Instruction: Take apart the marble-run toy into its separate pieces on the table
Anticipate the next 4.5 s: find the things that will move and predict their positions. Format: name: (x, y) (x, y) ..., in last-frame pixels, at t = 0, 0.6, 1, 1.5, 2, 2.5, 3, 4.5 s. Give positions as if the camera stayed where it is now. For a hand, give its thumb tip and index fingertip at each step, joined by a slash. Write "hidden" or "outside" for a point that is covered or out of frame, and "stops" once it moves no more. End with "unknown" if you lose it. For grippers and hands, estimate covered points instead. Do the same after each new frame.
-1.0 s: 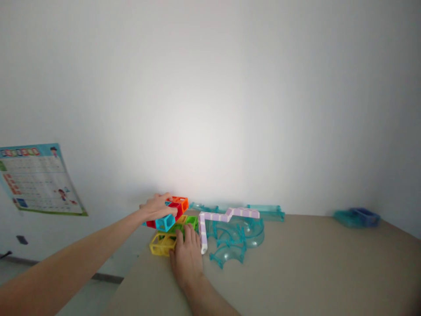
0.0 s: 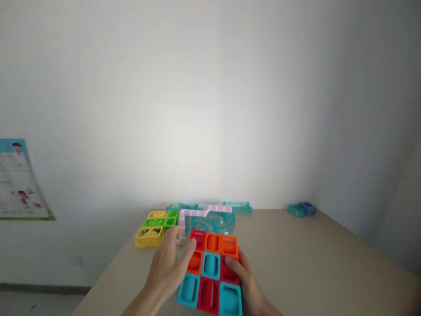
red cube: (198, 240) (185, 243) (183, 246) (185, 249) (183, 246) (176, 243) (171, 306) hidden
orange cube: (213, 243) (203, 243) (201, 247) (203, 251) (200, 247) (194, 240) (183, 276) hidden
orange cube: (229, 246) (217, 242) (215, 244) (217, 247) (214, 246) (206, 234) (189, 251) hidden
orange cube: (194, 262) (184, 265) (182, 269) (182, 273) (181, 270) (178, 265) (193, 315) hidden
light blue cube: (211, 265) (202, 265) (199, 269) (200, 275) (198, 270) (195, 260) (200, 283) hidden
red cube: (230, 269) (220, 266) (218, 269) (220, 275) (218, 271) (212, 254) (207, 258) hidden
light blue cube: (189, 290) (182, 295) (180, 301) (178, 305) (179, 301) (180, 293) outside hidden
red cube: (209, 295) (197, 294) (192, 295) (191, 298) (189, 293) (189, 278) (210, 287) hidden
light blue cube: (230, 300) (223, 295) (222, 299) (221, 304) (221, 302) (218, 281) (224, 266) (216, 243)
left hand: (194, 243)/(189, 230) (191, 239)/(196, 238) (191, 239)/(193, 238) (190, 236)/(196, 242) (187, 234)/(189, 242) (175, 228)/(180, 235) (196, 252)/(202, 251) unknown
right hand: (228, 254)/(222, 242) (217, 244)/(208, 241) (214, 248)/(209, 239) (216, 248)/(212, 243) (221, 240)/(210, 249) (212, 257)/(207, 243) (222, 244)/(215, 239) (217, 249)/(217, 241)

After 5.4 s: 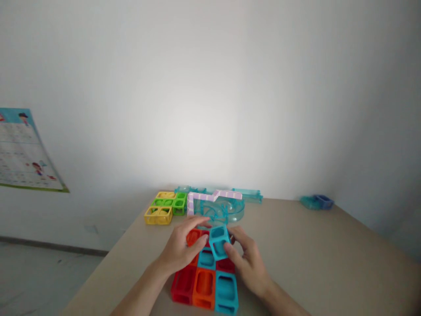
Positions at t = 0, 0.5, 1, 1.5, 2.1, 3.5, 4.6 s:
light blue cube: (226, 292) (226, 292) (224, 289) (224, 289) (230, 260) (230, 246) (227, 251)
light blue cube: (220, 241) (206, 230) (209, 236) (208, 236) (208, 275) (210, 239) (208, 252)
left hand: (206, 236)/(210, 218) (208, 233)/(209, 215) (211, 234)/(212, 220) (209, 235)/(211, 220) (203, 273)/(221, 256) (214, 252)/(213, 220) (216, 259)/(213, 240)
right hand: (224, 244)/(221, 237) (227, 290)/(227, 256) (223, 294)/(229, 290) (221, 285)/(229, 287) (231, 246)/(231, 259) (230, 246)/(228, 231) (233, 242)/(227, 232)

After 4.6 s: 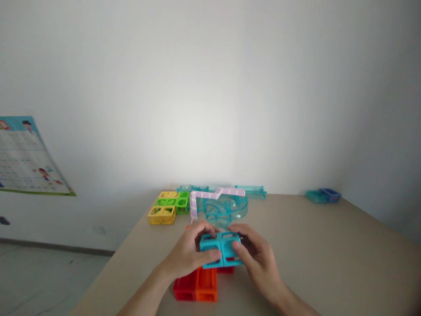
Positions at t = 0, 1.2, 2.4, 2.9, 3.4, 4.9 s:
light blue cube: (208, 258) (208, 258) (210, 259) (217, 257) (228, 271) (238, 234)
light blue cube: (230, 249) (215, 224) (213, 221) (213, 222) (214, 222) (218, 229)
red cube: (226, 269) (229, 249) (221, 253) stops
light blue cube: (211, 251) (198, 233) (197, 231) (197, 232) (197, 231) (199, 225)
left hand: (220, 257)/(216, 238) (206, 221)/(205, 216) (206, 220)/(205, 218) (206, 220)/(205, 219) (205, 220)/(204, 219) (202, 229)/(205, 212)
right hand: (236, 239)/(230, 230) (227, 249)/(225, 231) (213, 279)/(226, 274) (231, 273)/(217, 259) (226, 274)/(239, 275) (230, 242)/(236, 225)

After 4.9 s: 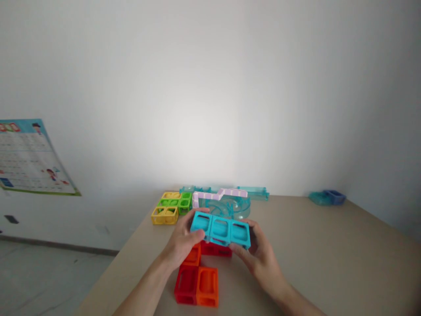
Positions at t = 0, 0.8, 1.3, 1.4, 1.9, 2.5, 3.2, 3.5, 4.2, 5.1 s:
light blue cube: (240, 234) (244, 239) (245, 238) (244, 240) (244, 241) (244, 241) (246, 246) (245, 245) (247, 235) (314, 233)
light blue cube: (220, 230) (224, 234) (225, 235) (225, 236) (224, 237) (224, 237) (227, 241) (227, 240) (231, 235) (294, 227)
light blue cube: (201, 226) (204, 230) (206, 231) (205, 232) (204, 234) (204, 233) (208, 237) (208, 236) (212, 235) (275, 224)
left hand: (205, 229)/(207, 213) (214, 243)/(210, 221) (214, 244)/(208, 228) (215, 246)/(208, 230) (216, 249)/(208, 230) (217, 248)/(212, 223) (219, 254)/(216, 228) (221, 253)/(216, 227) (220, 249)/(215, 225) (200, 223)/(205, 224)
right hand: (232, 243)/(238, 226) (233, 249)/(241, 226) (234, 246)/(242, 218) (233, 247)/(241, 219) (233, 250)/(239, 225) (234, 252)/(237, 229) (231, 253)/(232, 236) (232, 251)/(231, 233) (239, 244)/(229, 223) (287, 228)/(277, 214)

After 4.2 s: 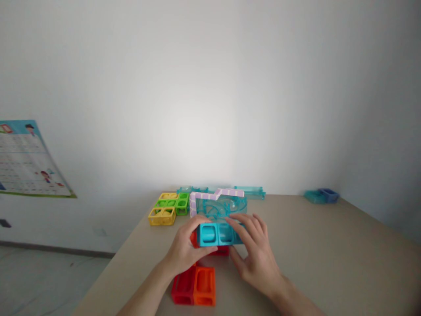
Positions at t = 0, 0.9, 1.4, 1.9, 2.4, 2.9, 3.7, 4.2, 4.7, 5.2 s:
red cube: (184, 286) (184, 286) (184, 286) (184, 286) (184, 286) (188, 288) (188, 288) (188, 288) (196, 303) (198, 298)
orange cube: (190, 259) (190, 259) (190, 259) (190, 259) (190, 259) (194, 262) (195, 266) (192, 260) (202, 270) (203, 267)
orange cube: hidden (189, 234) (189, 234) (189, 234) hidden hidden hidden (196, 241) (205, 247) (205, 239)
orange cube: (205, 286) (205, 286) (205, 286) (205, 286) (205, 286) (209, 288) (212, 281) (228, 242) (221, 236) (221, 237)
light blue cube: (243, 233) (309, 230) (302, 231) stops
red cube: (204, 250) (204, 250) (204, 250) (204, 250) (204, 250) (206, 244) (203, 239) (212, 253) stops
light blue cube: (226, 233) (289, 225) (286, 226) stops
red cube: (222, 251) (222, 251) (222, 251) (222, 251) (222, 251) (222, 246) (221, 239) (233, 256) stops
light blue cube: (209, 234) (271, 223) (268, 225) stops
left hand: (216, 248)/(211, 225) (197, 223)/(202, 224) (197, 223)/(201, 226) (195, 223)/(200, 225) (195, 225)/(199, 227) (208, 239)/(210, 233) (210, 249)/(212, 236) (200, 228)/(200, 230) (209, 239)/(207, 244) (207, 231)/(206, 235)
right hand: (235, 243)/(225, 222) (283, 226)/(273, 213) (265, 230)/(264, 213) (266, 227)/(264, 214) (238, 230)/(234, 219) (226, 252)/(217, 238) (218, 304)/(217, 282) (228, 252)/(231, 248) (223, 241)/(226, 245) (221, 241)/(222, 239)

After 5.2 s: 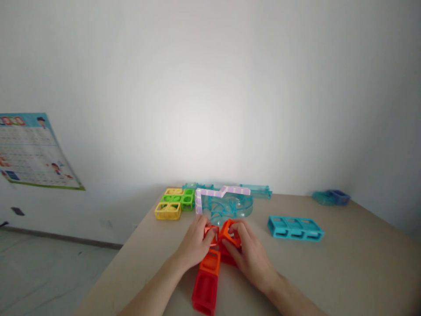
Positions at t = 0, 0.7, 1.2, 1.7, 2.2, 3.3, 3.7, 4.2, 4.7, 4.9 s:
red cube: (205, 292) (200, 277) (200, 277) (200, 277) (200, 277) (200, 277) (200, 277) (207, 273) (215, 272) (216, 270)
orange cube: (210, 262) (208, 252) (208, 252) (208, 252) (208, 252) (208, 252) (208, 252) (211, 249) stops
orange cube: (211, 235) (209, 223) (211, 225) (214, 228) (213, 232) (207, 225) (199, 214) (208, 224) stops
orange cube: (230, 234) (231, 226) (235, 225) (235, 229) (232, 234) (224, 225) (216, 210) (224, 222) stops
left hand: (213, 227)/(212, 231) (215, 224)/(207, 214) (214, 222)/(212, 213) (216, 226)/(214, 209) (219, 229)/(218, 216) (213, 220)/(215, 214) (200, 208)/(201, 204) (213, 217)/(214, 215) (210, 218)/(212, 215) (211, 220)/(213, 217)
right hand: (228, 239)/(229, 236) (234, 239)/(238, 218) (237, 235)/(241, 213) (237, 234)/(233, 241) (232, 239)/(224, 234) (232, 239)/(228, 230) (218, 265)/(209, 252) (211, 289)/(210, 242) (222, 278)/(211, 254) (224, 275)/(215, 255)

